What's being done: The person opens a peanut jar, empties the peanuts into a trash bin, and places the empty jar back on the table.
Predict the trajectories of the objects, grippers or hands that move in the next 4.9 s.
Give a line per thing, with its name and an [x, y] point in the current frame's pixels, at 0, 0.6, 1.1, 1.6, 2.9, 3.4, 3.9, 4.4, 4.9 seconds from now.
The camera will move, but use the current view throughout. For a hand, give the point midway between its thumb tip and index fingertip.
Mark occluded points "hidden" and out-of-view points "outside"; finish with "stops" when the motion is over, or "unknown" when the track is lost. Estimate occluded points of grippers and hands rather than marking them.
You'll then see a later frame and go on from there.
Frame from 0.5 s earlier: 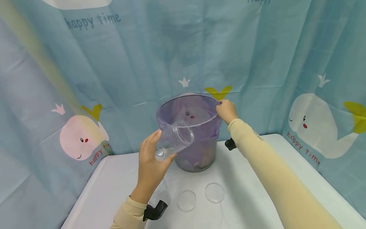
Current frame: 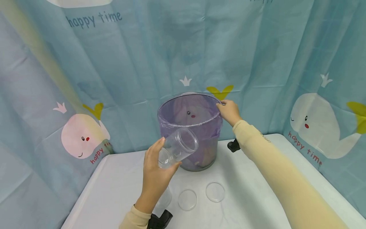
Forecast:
clear plastic jar: [178, 148] [182, 155] [184, 160] [184, 162] [192, 173] [196, 175] [204, 176] [211, 176] [217, 177]
left hand: [168, 153] [174, 161] [177, 166] [177, 168] [187, 178] [191, 180] [199, 181] [206, 180] [212, 181]
right hand: [216, 102] [224, 111] [227, 135] [222, 156] [215, 187] [215, 189] [218, 190] [222, 189] [229, 187]

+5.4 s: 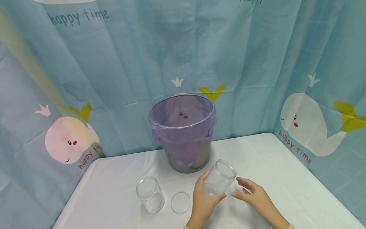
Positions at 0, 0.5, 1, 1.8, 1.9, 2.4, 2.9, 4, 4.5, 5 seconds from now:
clear plastic jar: [219, 179] [226, 177] [231, 175] [240, 174] [239, 174] [238, 175] [237, 176] [235, 179] stops
left hand: [214, 184] [221, 183] [228, 182] [235, 180] [235, 180] [235, 181] [235, 182] [233, 185] [233, 185] [231, 183]
right hand: [232, 187] [239, 188] [244, 191] [247, 194] unknown

